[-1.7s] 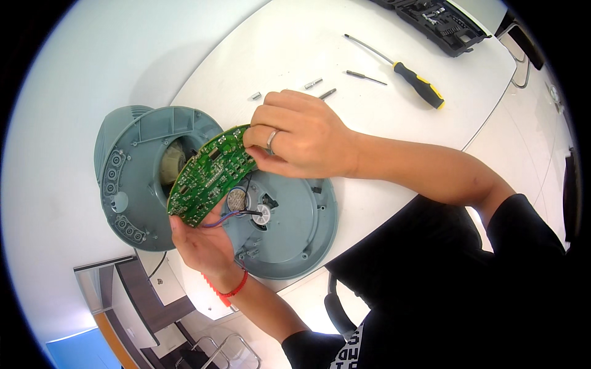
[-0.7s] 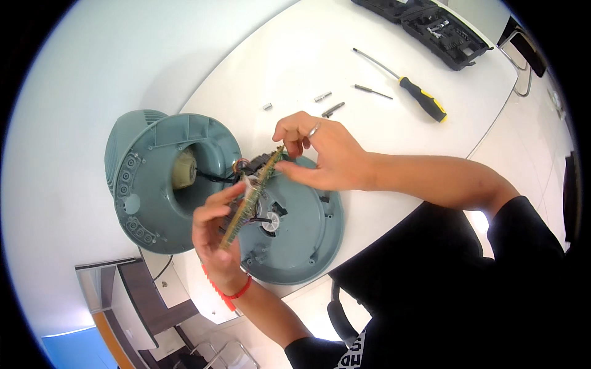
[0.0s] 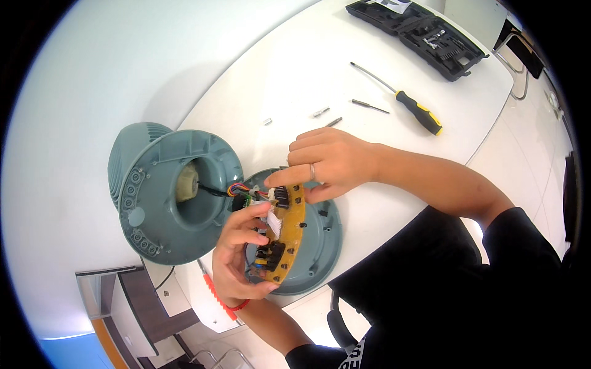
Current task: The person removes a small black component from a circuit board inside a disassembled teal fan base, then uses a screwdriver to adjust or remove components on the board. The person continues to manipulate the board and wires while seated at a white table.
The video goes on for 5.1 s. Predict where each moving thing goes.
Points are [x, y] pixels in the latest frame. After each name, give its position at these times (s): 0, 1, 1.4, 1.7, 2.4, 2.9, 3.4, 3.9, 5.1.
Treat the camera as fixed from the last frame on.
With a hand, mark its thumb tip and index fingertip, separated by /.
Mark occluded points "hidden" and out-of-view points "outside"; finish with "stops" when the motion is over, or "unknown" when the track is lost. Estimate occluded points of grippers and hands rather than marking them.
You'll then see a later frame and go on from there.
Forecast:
green and tan circuit board: [282, 232] [275, 239] [275, 241] [274, 238] [266, 235] [249, 226] [248, 226] [242, 222] [233, 212]
left hand: [276, 286]/[264, 239] [280, 296]/[260, 236] [278, 298]/[260, 238] [271, 291]/[263, 232] [269, 291]/[253, 222] [206, 272]/[234, 211] [201, 269]/[232, 212] [190, 265]/[224, 212] [177, 249]/[210, 202]
right hand: [308, 189]/[273, 185] [296, 199]/[276, 190] [297, 202]/[276, 193] [299, 202]/[284, 190] [292, 199]/[273, 190] [288, 203]/[272, 191] [285, 204]/[278, 192] [275, 194]/[266, 180] [330, 126]/[329, 116]

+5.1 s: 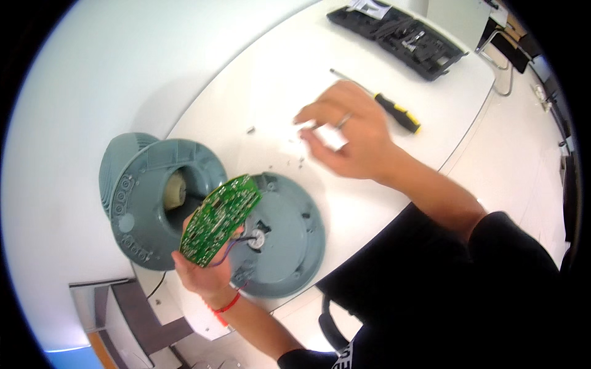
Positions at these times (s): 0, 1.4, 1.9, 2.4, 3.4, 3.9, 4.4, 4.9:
black and yellow screwdriver: [385, 102] [351, 212] [349, 211] [346, 212] [343, 230] stops
right hand: [307, 131]/[304, 120] [369, 228]/[361, 205] [366, 229]/[359, 204] [364, 227]/[357, 203] [368, 256]/[379, 258] [378, 261]/[391, 248] [377, 264]/[403, 237] [376, 263]/[388, 237]

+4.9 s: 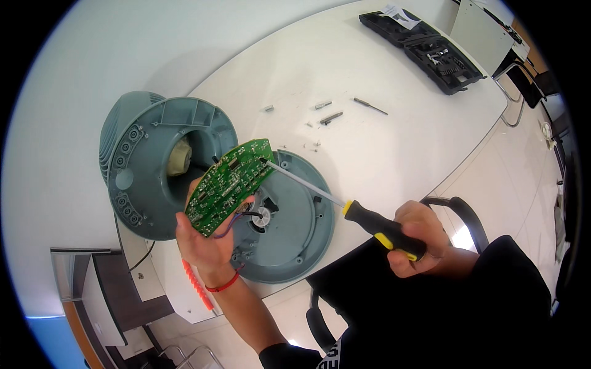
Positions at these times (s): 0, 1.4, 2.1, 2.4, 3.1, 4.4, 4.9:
black and yellow screwdriver: [356, 213] [356, 200] [357, 202] [356, 202] [358, 193] [353, 200] [350, 200]
right hand: [386, 252]/[406, 224] [389, 240]/[413, 214] [395, 235]/[403, 229] [391, 232]/[404, 229] [392, 236]/[417, 198] [385, 235]/[431, 192] [378, 242]/[421, 183]

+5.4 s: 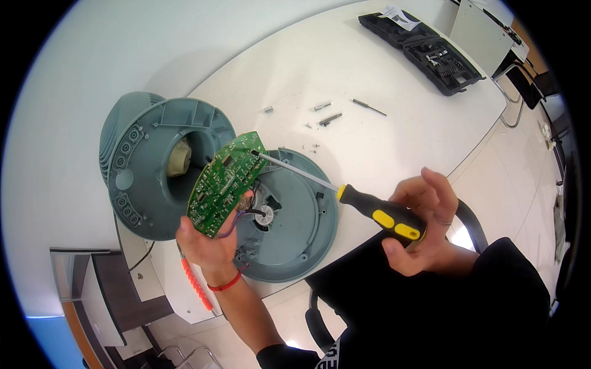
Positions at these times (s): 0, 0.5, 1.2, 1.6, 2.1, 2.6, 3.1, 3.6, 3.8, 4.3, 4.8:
green and tan circuit board: [226, 183] [227, 185] [228, 186] [232, 186] [235, 189] [253, 204] [260, 210] [248, 203] [248, 201] [251, 200] [252, 196]
black and yellow screwdriver: [351, 196] [354, 199] [355, 198] [357, 195] [357, 202] [368, 219] [366, 227] [361, 225] stops
left hand: [169, 224]/[212, 175] [173, 224]/[213, 172] [175, 229]/[214, 173] [182, 228]/[221, 170] [196, 235]/[225, 165] [241, 268]/[248, 174] [254, 269]/[259, 182] [225, 265]/[245, 177] [222, 259]/[245, 174] [228, 256]/[248, 174] [230, 252]/[250, 172]
right hand: [384, 234]/[418, 172] [381, 240]/[395, 179] [383, 227]/[383, 197] [385, 224]/[379, 191] [373, 222]/[366, 197] [381, 237]/[378, 215] [379, 251]/[373, 224] [378, 250]/[374, 229] [382, 245]/[374, 229] [390, 237]/[378, 231] [389, 224]/[365, 239]

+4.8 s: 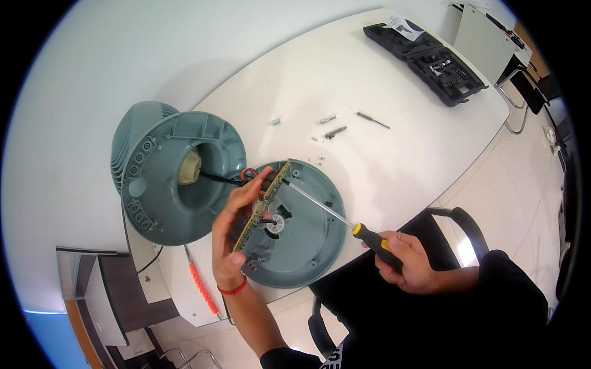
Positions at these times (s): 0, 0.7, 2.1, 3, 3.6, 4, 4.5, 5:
green and tan circuit board: [261, 207] [281, 208] [236, 182] [219, 184] [234, 181] [229, 183] stops
black and yellow screwdriver: [364, 234] [372, 228] [430, 120] [355, 130] stops
tiny metal screw: hidden hidden hidden hidden hidden [324, 154] [261, 178] [214, 218]
left hand: [240, 258]/[259, 183] [293, 256]/[279, 180] [189, 209]/[210, 186] [178, 214]/[176, 194] [194, 212]/[184, 192] [203, 213]/[184, 193] [198, 219]/[185, 192] [203, 223]/[189, 191]
right hand: [391, 234]/[367, 247] [395, 230]/[374, 247] [437, 138]/[440, 126] [382, 160]/[379, 148] [328, 164]/[329, 166] [327, 157]/[328, 153] [271, 177]/[270, 178] [229, 217]/[226, 211]

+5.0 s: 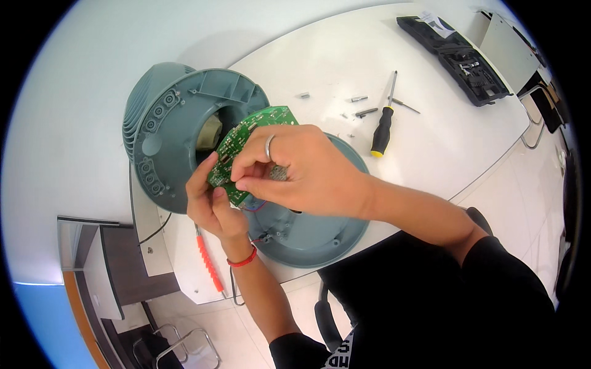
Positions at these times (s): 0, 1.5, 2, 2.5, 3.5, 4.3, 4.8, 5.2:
green and tan circuit board: [248, 150] [254, 149] [253, 150] [253, 150] [254, 151] [254, 152] [258, 159] [262, 160]
left hand: [219, 191]/[207, 155] [226, 188]/[220, 155] stops
right hand: [252, 184]/[249, 177] [250, 184]/[247, 177] [249, 184]/[249, 177] [252, 180]/[245, 174] [253, 187]/[252, 180] [252, 180]/[247, 176] [294, 151]/[289, 146] [378, 136]/[380, 129]

